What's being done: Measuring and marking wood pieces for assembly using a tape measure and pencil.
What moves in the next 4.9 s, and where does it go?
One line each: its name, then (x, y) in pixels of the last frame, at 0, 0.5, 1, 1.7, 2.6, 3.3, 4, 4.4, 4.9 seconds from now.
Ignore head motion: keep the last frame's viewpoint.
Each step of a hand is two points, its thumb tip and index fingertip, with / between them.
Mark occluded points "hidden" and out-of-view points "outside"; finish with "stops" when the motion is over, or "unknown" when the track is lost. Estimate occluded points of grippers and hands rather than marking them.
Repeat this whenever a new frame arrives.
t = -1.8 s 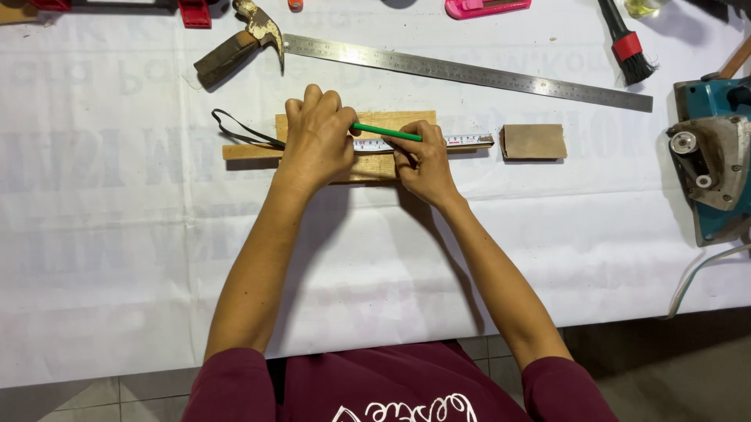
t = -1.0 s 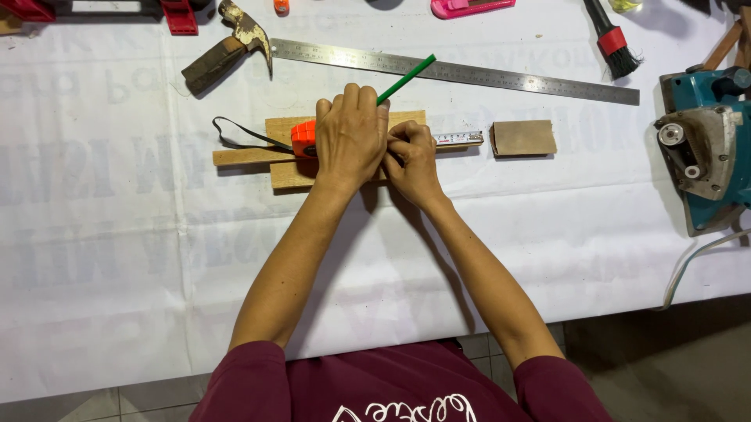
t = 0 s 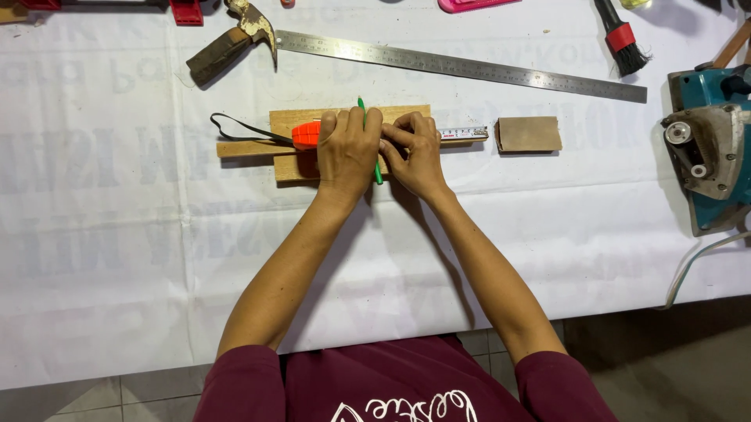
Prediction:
orange tape measure: (309, 135) (335, 131) (288, 131) stops
green pencil: (371, 143) (407, 134) (343, 161) (333, 151) (333, 151) stops
left hand: (370, 126)/(371, 128) (413, 115)/(407, 108) (353, 137)/(352, 126) (357, 147)/(354, 150) stops
right hand: (379, 145)/(378, 128) (408, 126)/(401, 128) (375, 146)/(374, 134) stops

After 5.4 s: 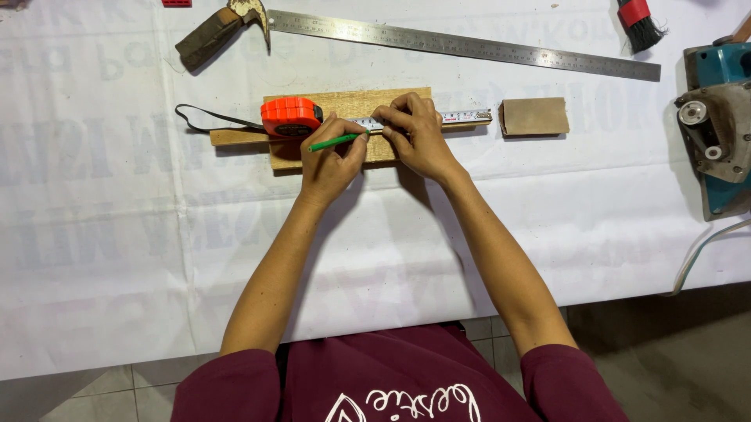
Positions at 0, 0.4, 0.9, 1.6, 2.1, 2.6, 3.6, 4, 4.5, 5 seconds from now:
orange tape measure: (290, 117) (290, 118) (290, 113) (291, 108) (290, 114) (290, 115) (324, 89) (340, 97) (370, 101) (381, 97)
green pencil: (338, 141) (339, 140) (341, 130) (340, 125) (337, 130) (333, 132) (325, 123) (312, 110) (342, 114) (357, 112)
long wooden strip: (351, 131) (351, 131) (351, 131) (351, 131) (351, 131) (351, 131) (351, 131) (352, 130) (352, 121) (226, 128)
left hand: (362, 134)/(360, 134) (362, 134)/(361, 134) (366, 135)/(361, 134) (368, 126)/(361, 131) (368, 126)/(362, 131) (366, 126)/(362, 130) (335, 112)/(327, 78) (347, 113)/(312, 81) (364, 123)/(349, 92) (379, 118)/(363, 86)
right hand: (383, 131)/(376, 118) (381, 132)/(376, 118) (383, 132)/(376, 119) (382, 131)/(376, 117) (381, 131)/(376, 118) (380, 132)/(375, 119) (381, 131)/(374, 119) (383, 132)/(376, 117) (404, 132)/(392, 110) (413, 124)/(409, 102)

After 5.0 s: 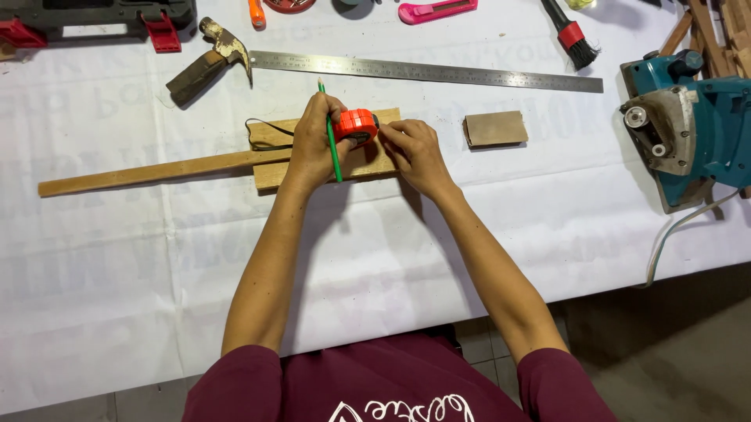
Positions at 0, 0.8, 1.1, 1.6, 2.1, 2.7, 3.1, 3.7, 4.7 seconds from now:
orange tape measure: (356, 127) (462, 140) (538, 139) (615, 134) (604, 134) (621, 128) (596, 123) stops
green pencil: (331, 134) (454, 145) (539, 143) (617, 129) (607, 128) (589, 95) (567, 104) (523, 122) (523, 122)
long wooden strip: (211, 164) (192, 150) (192, 150) (192, 150) (192, 150) (192, 150) (192, 150) (192, 150) (237, 146)
folded brown sandpaper: (495, 129) (495, 129) (495, 129) (495, 129) (495, 129) (506, 127) (500, 130) (482, 139) (482, 139)
left hand: (353, 142)/(336, 113) (461, 148)/(469, 115) (537, 147)/(553, 114) (601, 133)/(629, 108) (593, 137)/(617, 110) (570, 116)/(574, 106) (562, 110)/(578, 84) (338, 120)/(339, 82) (283, 149)/(283, 128)
right hand: (385, 146)/(380, 127) (470, 153)/(480, 125) (553, 148)/(561, 134) (637, 135)/(638, 123) (626, 132)/(631, 121) (588, 122)/(589, 106) (568, 116)/(571, 96) (346, 121)/(340, 101) (312, 140)/(305, 125)

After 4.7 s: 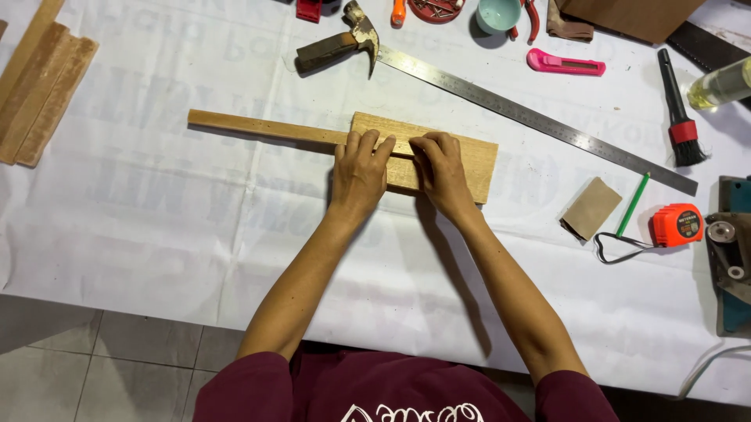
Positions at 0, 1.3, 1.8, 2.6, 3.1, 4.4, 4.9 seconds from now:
long wooden strip: (315, 136) (377, 136) (362, 165) stops
short wooden slat: (59, 102) (59, 102) (59, 102) (59, 102) (64, 121) (257, 153) (348, 196)
left hand: (380, 156)/(389, 137) (370, 157)/(376, 136) (316, 167)/(307, 139) (79, 155)/(56, 137) (93, 150)/(78, 139) (248, 176)/(249, 147) (341, 213)/(340, 191)
right hand: (413, 157)/(413, 141) (397, 186)/(397, 162) (330, 177)/(319, 142) (113, 155)/(75, 137) (113, 141)/(65, 120) (256, 174)/(277, 130) (346, 214)/(367, 175)

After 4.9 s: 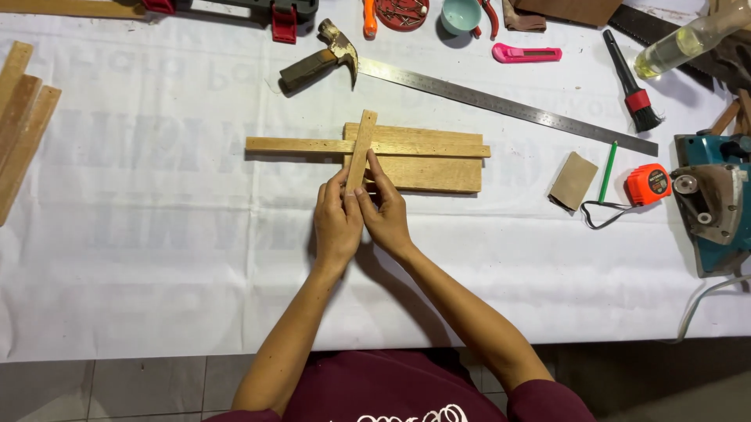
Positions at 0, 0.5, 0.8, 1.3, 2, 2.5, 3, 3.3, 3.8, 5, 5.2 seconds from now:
long wooden strip: (368, 148) (368, 148) (369, 148) (380, 129) (380, 145) stops
short wooden slat: (357, 170) (360, 174) (370, 166) (379, 151) (380, 180) (387, 188) (384, 191) stops
left hand: (352, 188)/(347, 169) (363, 183)/(353, 165) (375, 171)/(360, 152) (383, 158)/(364, 137) (386, 186)/(369, 156) (391, 194)/(375, 164) (389, 195)/(374, 168) stops
right hand: (356, 190)/(372, 150) (384, 194)/(383, 167) (400, 163)/(400, 141) (407, 144)/(407, 130) (411, 157)/(411, 145) (412, 154)/(404, 140) (413, 156)/(404, 141) (412, 155)/(405, 141) (413, 157)/(397, 138) (394, 168)/(395, 145) (394, 169)/(394, 146)

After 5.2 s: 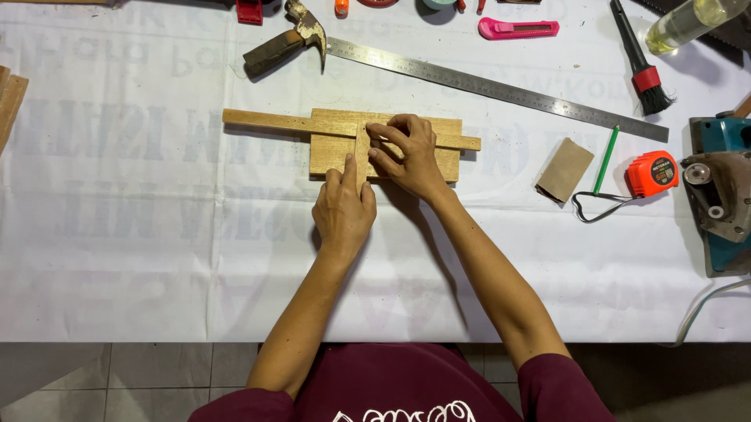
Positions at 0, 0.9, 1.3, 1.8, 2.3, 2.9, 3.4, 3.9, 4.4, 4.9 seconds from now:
short wooden slat: (360, 179) (372, 193) stops
small metal nail: hidden hidden hidden hidden hidden hidden hidden hidden outside (353, 45)
left hand: (366, 187)/(347, 156) (396, 90)/(395, 63) (402, 8)/outside outside outside outside outside outside outside (348, 39)/(347, 33)
right hand: (370, 154)/(370, 129) (402, 93)/(400, 67) (418, 24)/outside outside outside outside outside outside outside (356, 49)/(355, 39)

